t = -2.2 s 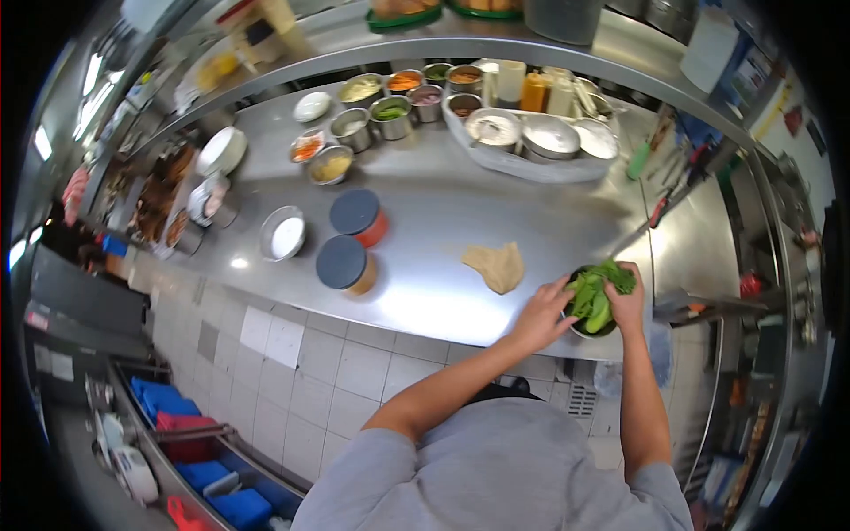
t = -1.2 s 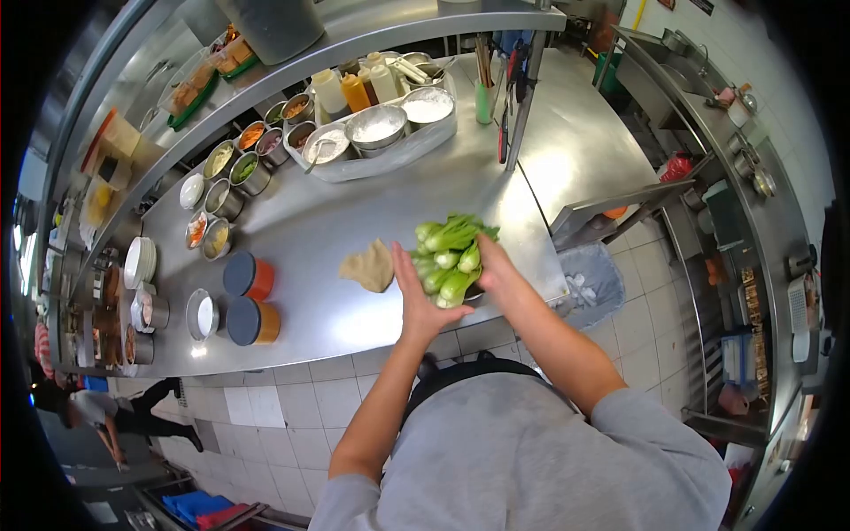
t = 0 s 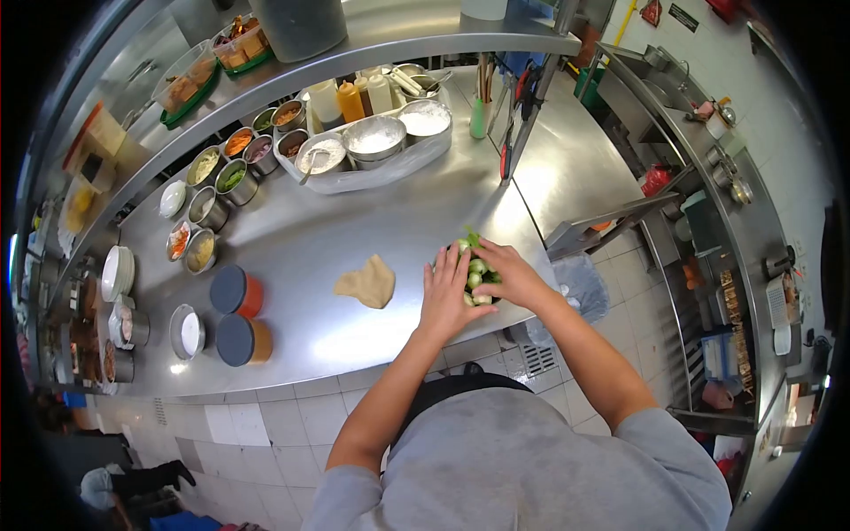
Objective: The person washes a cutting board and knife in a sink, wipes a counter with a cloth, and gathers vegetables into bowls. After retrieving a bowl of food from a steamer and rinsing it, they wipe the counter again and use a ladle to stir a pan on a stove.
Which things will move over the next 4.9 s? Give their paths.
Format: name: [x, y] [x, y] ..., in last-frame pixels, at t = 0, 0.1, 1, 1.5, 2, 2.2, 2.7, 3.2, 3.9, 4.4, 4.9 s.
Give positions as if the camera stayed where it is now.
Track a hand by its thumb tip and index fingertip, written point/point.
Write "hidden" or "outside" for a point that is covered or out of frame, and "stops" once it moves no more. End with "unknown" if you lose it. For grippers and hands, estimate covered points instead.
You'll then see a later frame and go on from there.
bunch of bok choy: [475, 273] [481, 276] [448, 265] [280, 223] stops
steel pot for bok choy: [478, 284] [478, 284] [452, 269] [289, 231] stops
steel cup for white slices: [207, 210] [207, 210] [207, 210] [207, 210] [200, 210] [191, 196] [478, 251] [601, 285] [611, 238] [587, 236] [359, 277]
white vegetable slices: hidden hidden [204, 208] [204, 208] [199, 208] [234, 213] [473, 252] hidden hidden hidden hidden
left hand: [493, 309]/[468, 249] [493, 309]/[466, 247] [280, 259]/[266, 244] [196, 221]/[195, 228] [185, 200]/[183, 198] [177, 191]/[177, 187] [433, 238]/[430, 235] [595, 269]/[586, 266] [643, 253]/[638, 247] [623, 254]/[617, 247] [388, 286]/[380, 286]
right hand: [480, 283]/[477, 248] [484, 282]/[483, 252] [486, 257]/[493, 262] [374, 230]/[376, 225] [410, 280]/[411, 278] [412, 270]/[415, 263] [480, 288]/[481, 254] [577, 282]/[570, 276] [601, 236]/[590, 230] [579, 234]/[566, 227] [360, 264]/[349, 264]

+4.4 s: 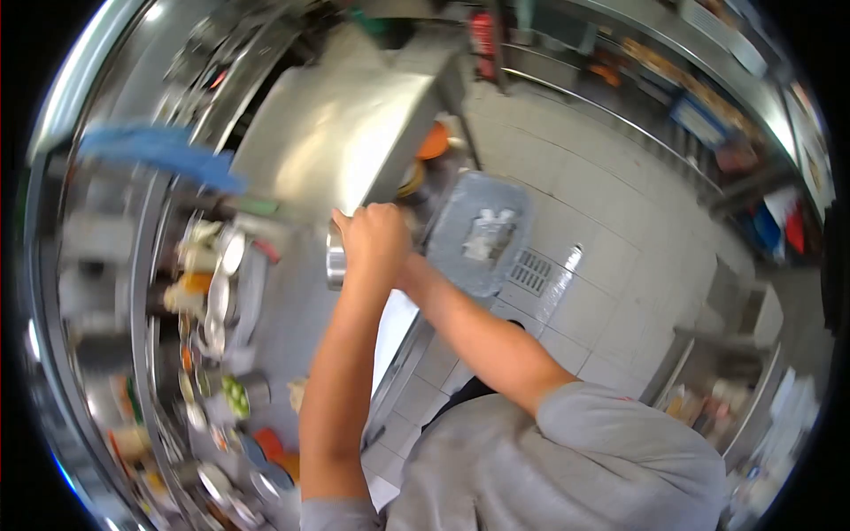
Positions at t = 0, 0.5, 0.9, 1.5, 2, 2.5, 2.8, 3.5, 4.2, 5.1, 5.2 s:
bunch of bok choy: [235, 396] [235, 396] [235, 396] [234, 394] [232, 402] [235, 418] [238, 423] stops
steel pot for bok choy: [247, 393] [247, 393] [247, 393] [241, 392] [240, 403] [241, 416] [244, 422] stops
steel cup for white slices: [343, 255] [269, 412] [268, 419] [255, 421] [265, 395] [209, 393] [207, 414] [209, 403] [213, 396] [213, 393] [221, 384]
white vegetable slices: hidden hidden hidden [256, 423] [266, 397] [212, 397] hidden hidden hidden hidden hidden
left hand: [389, 229]/[384, 224] [280, 409]/[278, 412] [266, 426]/[271, 430] [243, 409]/[212, 393] [234, 400]/[222, 392] [239, 416]/[230, 410] [238, 417]/[232, 413] [229, 417]/[214, 414] [235, 410]/[228, 406] [231, 416]/[224, 409] [228, 416]/[223, 409]
right hand: [363, 233]/[356, 232] [271, 397]/[272, 396] [270, 419]/[268, 410] [250, 395]/[230, 381] [276, 390]/[287, 385] [226, 388]/[216, 358] [223, 403]/[202, 384] [224, 398]/[205, 377] [226, 398]/[209, 372] [225, 399]/[208, 376] [230, 391]/[219, 367]

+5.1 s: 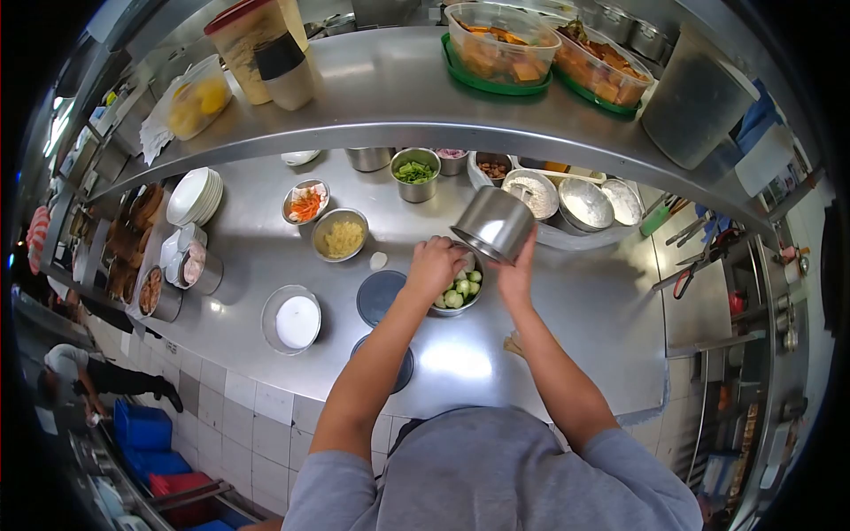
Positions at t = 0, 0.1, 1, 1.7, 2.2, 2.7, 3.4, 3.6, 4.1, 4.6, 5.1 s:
bunch of bok choy: [453, 283] [453, 283] [453, 283] [453, 283] [453, 283] [398, 242] [293, 226] [265, 260] [247, 266] stops
steel pot for bok choy: [452, 284] [452, 284] [452, 284] [452, 284] [452, 284] [402, 246] [303, 234] [272, 266] [255, 270] stops
steel cup for white slices: [493, 226] [517, 240] [578, 309] stops
white vegetable slices: hidden hidden [461, 257] [461, 257] [461, 257] [408, 222] [297, 237] [272, 241] [252, 246] stops
single white vegetable slice: [379, 260] [379, 260] [395, 232] hidden hidden hidden hidden hidden hidden hidden hidden
steel bowl with white contents: [292, 319] [292, 319] [292, 319] [292, 319] [292, 319] [292, 319] [280, 326] [249, 328] [227, 320] stops
steel cup of chopped lettuce: [416, 174] [416, 174] [416, 174] [416, 174] [416, 174] [416, 174] [416, 174] [416, 174] [416, 177] [422, 231] [429, 233]
steel bowl of carrot strips on paper: [305, 202] [305, 202] [305, 202] [305, 202] [305, 202] [305, 202] [305, 202] [305, 202] [305, 202] [307, 202] [348, 234]
left hand: [462, 262]/[466, 247] [460, 258]/[465, 244] [401, 242]/[396, 234] [442, 252]/[436, 228] [405, 284]/[395, 265] [363, 315]/[358, 298] [260, 334]/[263, 322] [237, 343]/[238, 334] [232, 347]/[240, 352] [296, 212]/[304, 218] [320, 230]/[316, 232]
right hand: [499, 253]/[532, 222] [528, 265]/[551, 239] [621, 314]/[634, 300] [602, 302]/[616, 281] [477, 287]/[475, 292] [432, 243]/[433, 244] [330, 216]/[335, 215] [287, 252]/[293, 256] [408, 200]/[419, 183] [430, 252]/[440, 244] [441, 253]/[448, 245]

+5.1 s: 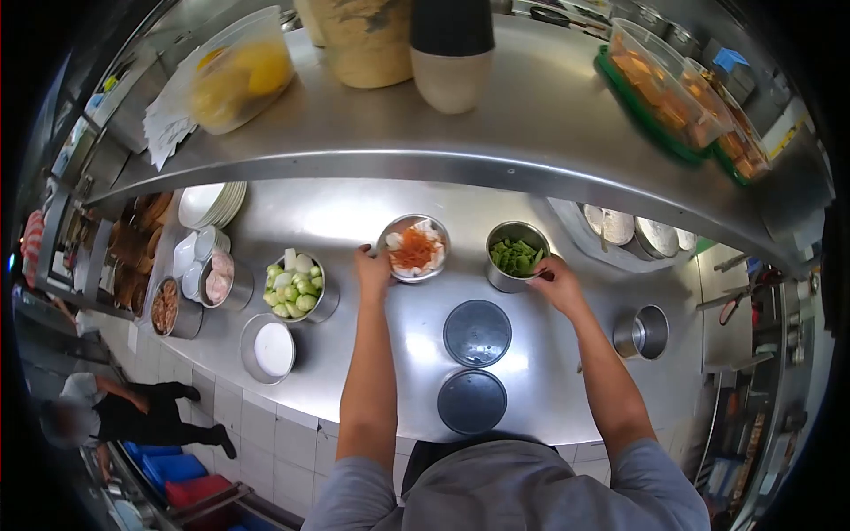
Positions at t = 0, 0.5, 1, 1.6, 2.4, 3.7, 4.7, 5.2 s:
steel cup of chopped lettuce: [515, 256] [389, 323] [346, 365] [339, 359] [341, 366] [338, 356] stops
steel bowl of carrot strips on paper: [413, 248] [434, 238] stops
steel cup of red onion: [523, 165] [523, 165] [510, 183] [394, 301] [381, 321] [381, 321] [381, 321] [366, 319]
steel cup of shredded carrot: [485, 138] [485, 138] [485, 138] [485, 138] [486, 132] [507, 349] [537, 314] [451, 283]
steel cup of chopped herbs: hidden hidden hidden hidden [516, 122] [458, 257] [364, 324] [339, 315]
left hand: [382, 244]/[374, 244] [353, 310]/[348, 293] [331, 379]/[312, 365] [359, 386]/[328, 378] [354, 388]/[312, 382] [351, 376]/[337, 358] [362, 323]/[344, 292] [319, 302]/[322, 287]
right hand: [531, 280]/[538, 272] [437, 304]/[425, 290] [499, 196]/[501, 181] [421, 322]/[409, 321] [492, 123]/[510, 116] [485, 294]/[486, 288] [559, 320]/[557, 322] [492, 269]/[496, 275]

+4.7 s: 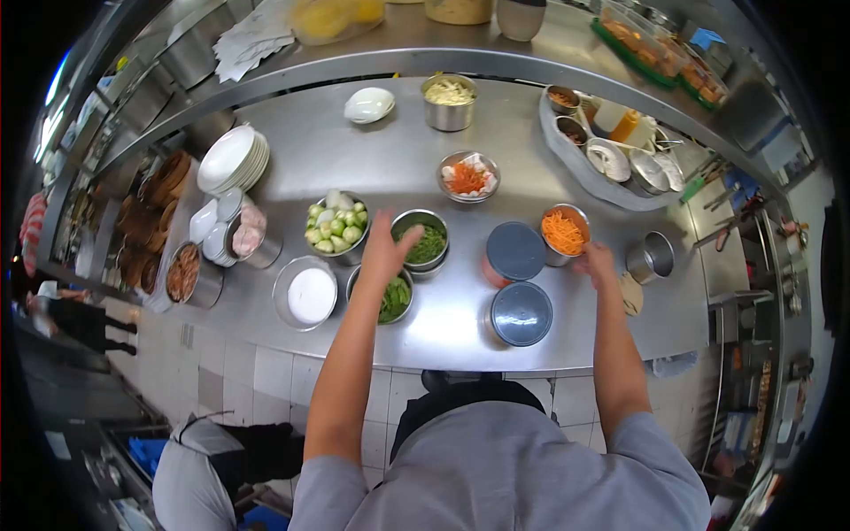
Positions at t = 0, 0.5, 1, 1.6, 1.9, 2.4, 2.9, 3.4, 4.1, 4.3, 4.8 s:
steel cup of chopped lettuce: [384, 296] [384, 296] [384, 296] [384, 296] [384, 296] [384, 296] [384, 296] [378, 327] [343, 342] [276, 357] [364, 324]
steel cup of red onion: [425, 260] [422, 234] [424, 249] stops
steel cup of shredded carrot: [563, 234] [498, 193] [425, 261] stops
steel cup of chopped herbs: [420, 239] [401, 225] [421, 225] stops
steel pot of chopped cabbage: [449, 101] [449, 101] [449, 101] [449, 101] [449, 101] [449, 101] [449, 101] [450, 109] [407, 111] [351, 169] [391, 318]
left hand: [420, 235]/[398, 212] [382, 212]/[381, 203] [395, 216]/[393, 220] [351, 335]/[339, 328] [336, 323]/[341, 321] [365, 342]/[347, 322] [385, 333]/[364, 316] [389, 346]/[369, 347] [354, 371]/[333, 369] [276, 395]/[256, 390] [354, 367]/[333, 354]
right hand: [582, 239]/[579, 244] [528, 184]/[531, 190] [460, 202]/[459, 206] [452, 336]/[433, 306] [416, 343]/[407, 302] [517, 318]/[527, 293] [531, 198]/[542, 167] [453, 122]/[460, 98] [438, 129]/[449, 114] [403, 201]/[411, 178] [415, 348]/[415, 330]

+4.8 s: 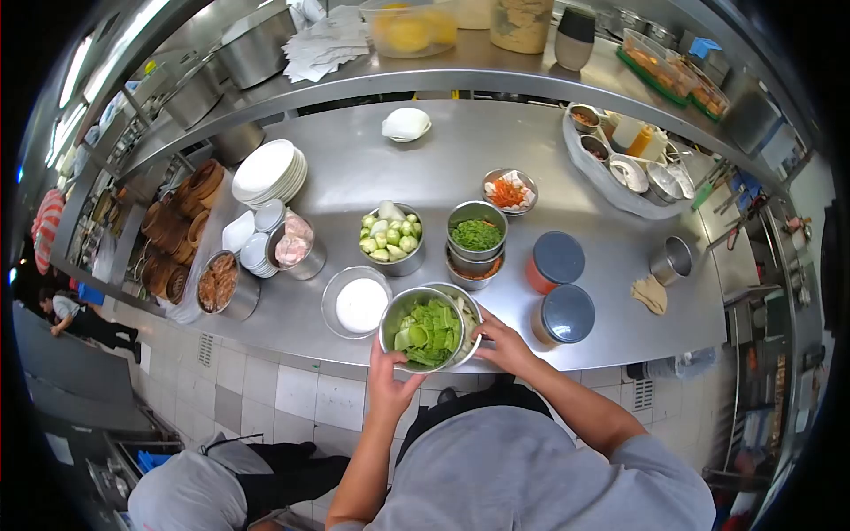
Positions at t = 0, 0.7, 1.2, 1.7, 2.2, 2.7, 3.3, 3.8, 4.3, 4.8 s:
steel bowl of carrot strips on paper: [509, 191] [509, 191] [508, 157] [428, 317] stops
steel pot of chopped cabbage: [449, 323] [439, 304] stops
red tub with dark lid: [555, 262] [555, 262] [555, 262] [555, 262] [555, 262] [555, 262] [558, 259] [573, 289] stops
orange-brown tub with dark lid: [563, 315] [563, 315] [563, 315] [563, 315] [563, 315] [553, 316] [517, 324] stops
beige cloth: [649, 293] [649, 293] [649, 293] [649, 293] [649, 293] [649, 293] [605, 270] [523, 165] [483, 150] [518, 122]
left hand: [422, 369]/[402, 356] [431, 365]/[422, 356] [395, 355]/[393, 344] [388, 348]/[392, 336] [391, 352]/[395, 351] [541, 371]/[536, 345] [590, 273]/[581, 245] [587, 319]/[564, 300] [582, 323]/[554, 307] [581, 328]/[555, 309]
right hand: [478, 348]/[478, 331] [530, 191]/[533, 190] [539, 156]/[530, 152] [480, 295]/[472, 278] [502, 365]/[494, 352] [574, 298]/[582, 287] [611, 272]/[607, 258] [517, 168]/[517, 165] [473, 156]/[470, 154] [513, 120]/[514, 116]

